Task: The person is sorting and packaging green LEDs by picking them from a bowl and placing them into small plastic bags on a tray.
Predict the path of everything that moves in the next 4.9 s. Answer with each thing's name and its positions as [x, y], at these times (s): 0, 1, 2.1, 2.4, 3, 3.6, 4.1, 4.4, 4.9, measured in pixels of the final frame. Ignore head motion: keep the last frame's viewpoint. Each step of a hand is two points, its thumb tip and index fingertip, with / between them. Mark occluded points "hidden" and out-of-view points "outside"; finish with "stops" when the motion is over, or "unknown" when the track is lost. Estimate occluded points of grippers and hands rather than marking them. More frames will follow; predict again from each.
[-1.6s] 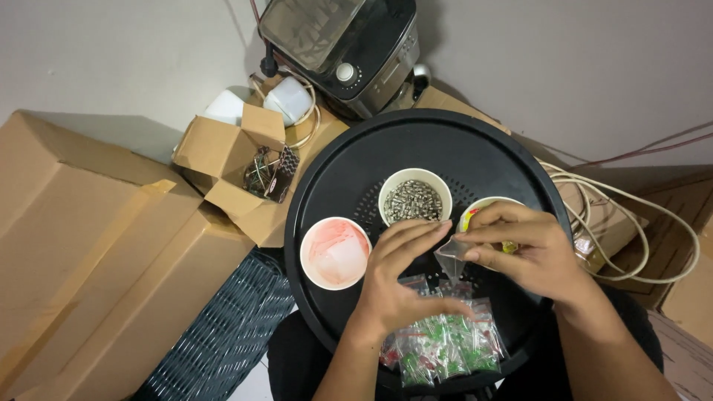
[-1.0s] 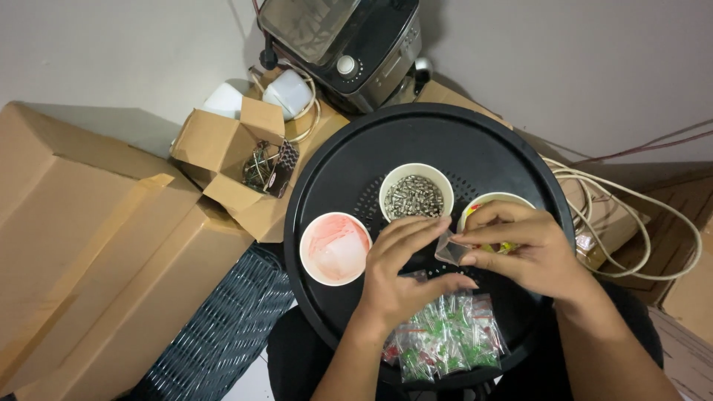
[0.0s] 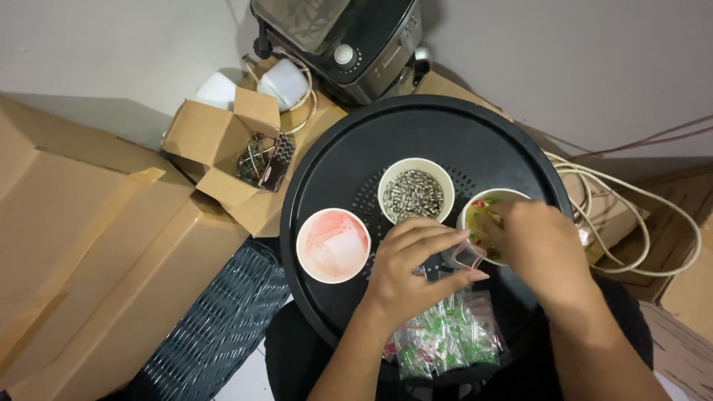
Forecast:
small clear zip bag: [462, 255] [452, 253] [444, 249] [443, 246] [449, 247] [445, 247] stops
yellow LED: hidden [486, 197] [451, 236] hidden hidden hidden hidden hidden hidden
yellow LED: hidden hidden hidden hidden hidden [476, 207] [487, 203] [484, 203] [461, 225]
left hand: [481, 274]/[467, 235] [470, 271]/[455, 230] [457, 261]/[447, 223] [463, 263]/[445, 222] [464, 262]/[448, 225] [463, 265]/[446, 226] [463, 264]/[446, 229] [460, 262]/[445, 226] [460, 260]/[440, 224]
right hand: [482, 218]/[503, 234] [491, 202]/[488, 210] [467, 249]/[467, 232] [495, 211]/[489, 217] [482, 231]/[487, 243] [479, 213]/[476, 211] [491, 210]/[490, 211] [494, 207]/[490, 206] [477, 237]/[468, 223]

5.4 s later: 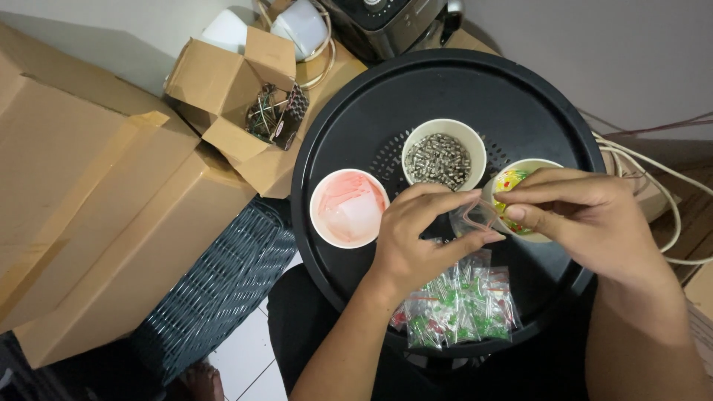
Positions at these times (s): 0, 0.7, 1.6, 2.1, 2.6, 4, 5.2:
yellow LED: [495, 198] [508, 206] hidden hidden hidden hidden hidden
right hand: [509, 217]/[503, 193] [517, 215]/[514, 200] [512, 215]/[514, 210] [516, 217]/[514, 200] [517, 216]/[502, 199] [522, 214]/[542, 224] [525, 201]/[501, 193]

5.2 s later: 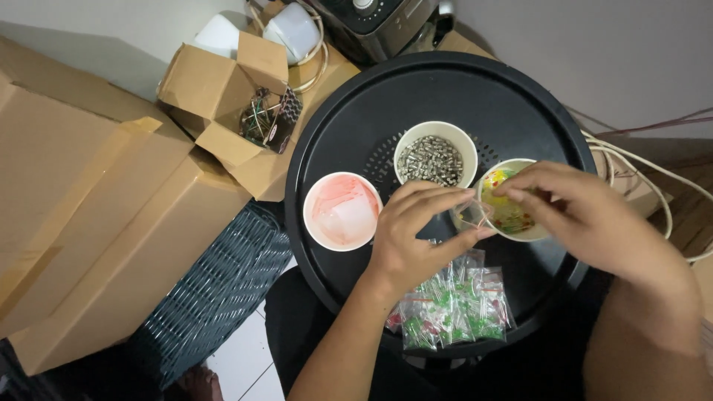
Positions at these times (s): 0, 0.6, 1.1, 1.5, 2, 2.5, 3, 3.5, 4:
small clear zip bag: [469, 215] [470, 216] [470, 216] [471, 215] [450, 194] [456, 180] [467, 172] [477, 178] [478, 179]
yellow LED: [497, 193] [525, 170] [483, 211] [486, 201] hidden hidden hidden hidden hidden
left hand: [488, 230]/[472, 193] [487, 233]/[472, 192] [487, 232]/[471, 195] [487, 235]/[473, 198] [434, 196]/[439, 151] [454, 204]/[445, 150] [459, 202]/[456, 172] [456, 205]/[462, 172] [466, 213]/[460, 170]
right hand: [517, 201]/[493, 193] [532, 181]/[532, 160] [496, 208]/[500, 197] [498, 203]/[501, 198] [480, 203]/[470, 204] [484, 200]/[482, 207] [486, 208]/[489, 147] [480, 210]/[482, 150] [477, 211]/[483, 153]

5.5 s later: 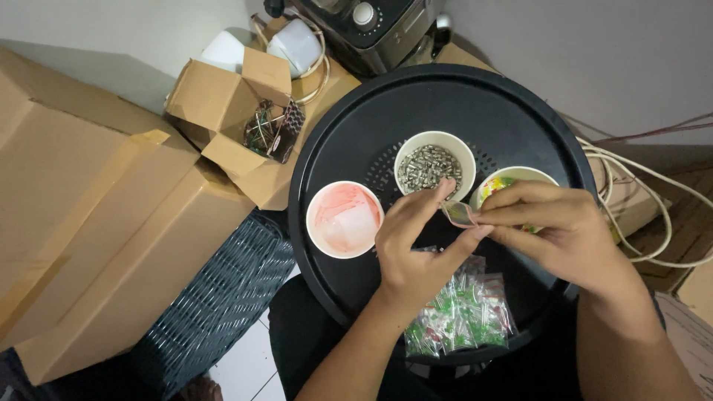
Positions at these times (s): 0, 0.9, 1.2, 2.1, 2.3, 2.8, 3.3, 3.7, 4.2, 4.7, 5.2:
small clear zip bag: [459, 214] [473, 217] [477, 221] [485, 229] [482, 228] [482, 229] [485, 230] stops
green LED: hidden hidden hidden hidden hidden hidden [519, 205] [507, 238] [506, 238] hidden hidden
left hand: [484, 225]/[450, 185] [488, 228]/[466, 197] [489, 231]/[476, 202] [492, 242]/[483, 206] [494, 239]/[482, 207] [495, 239]/[482, 208] [501, 244]/[482, 207] [503, 244]/[487, 210] [503, 246]/[488, 213] [502, 243]/[484, 210] [501, 239]/[487, 210]
right hand: [484, 231]/[472, 215] [493, 216]/[509, 228] [506, 209]/[504, 225] [489, 217]/[492, 202] [502, 218]/[503, 219] [520, 218]/[505, 206] [529, 213]/[528, 185] [512, 235]/[514, 193] [513, 237]/[513, 196] [521, 214]/[515, 201] [509, 215]/[507, 221]

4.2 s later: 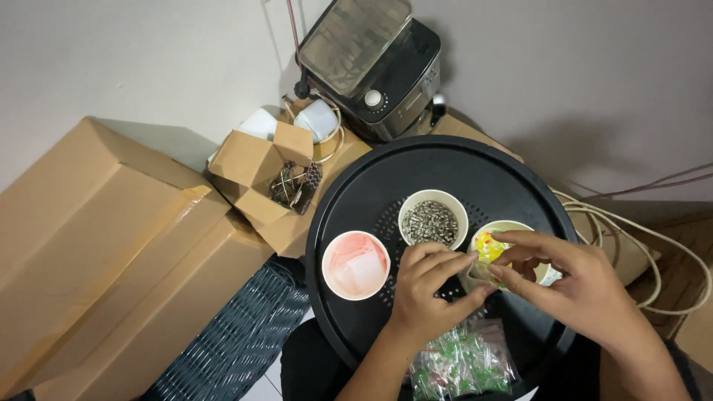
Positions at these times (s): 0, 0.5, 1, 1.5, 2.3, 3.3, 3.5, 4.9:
small clear zip bag: [480, 275] [478, 270] [478, 270] [478, 270] [474, 267] [471, 264] stops
left hand: [490, 284]/[476, 256] [489, 282]/[472, 253] [488, 278]/[474, 253] [486, 280]/[474, 254] [484, 275]/[471, 251] stops
right hand: [499, 277]/[496, 242] [510, 259]/[504, 249] [500, 261]/[499, 267] [499, 267]/[493, 267] [498, 259]/[497, 250] [497, 241]/[493, 236] [490, 263]/[481, 246] [500, 263]/[494, 251]

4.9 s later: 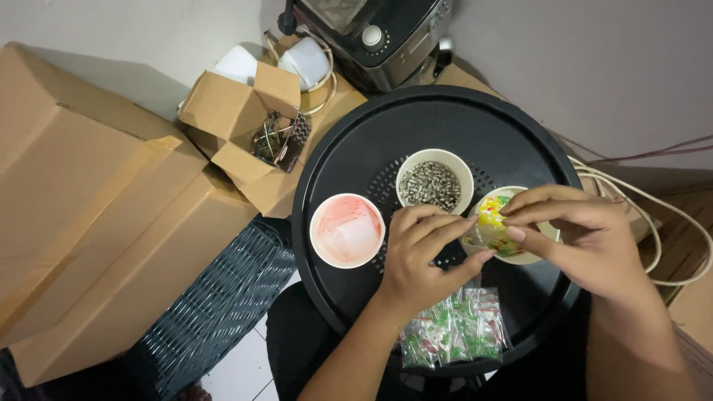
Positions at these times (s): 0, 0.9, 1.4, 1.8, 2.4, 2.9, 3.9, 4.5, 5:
right hand: [511, 236]/[506, 222] [496, 217]/[493, 204] [496, 224]/[482, 224] [490, 229]/[493, 214] [511, 227]/[560, 205] [503, 237]/[545, 208] [495, 230]/[493, 222] [508, 235]/[496, 224] [496, 222]/[496, 212]

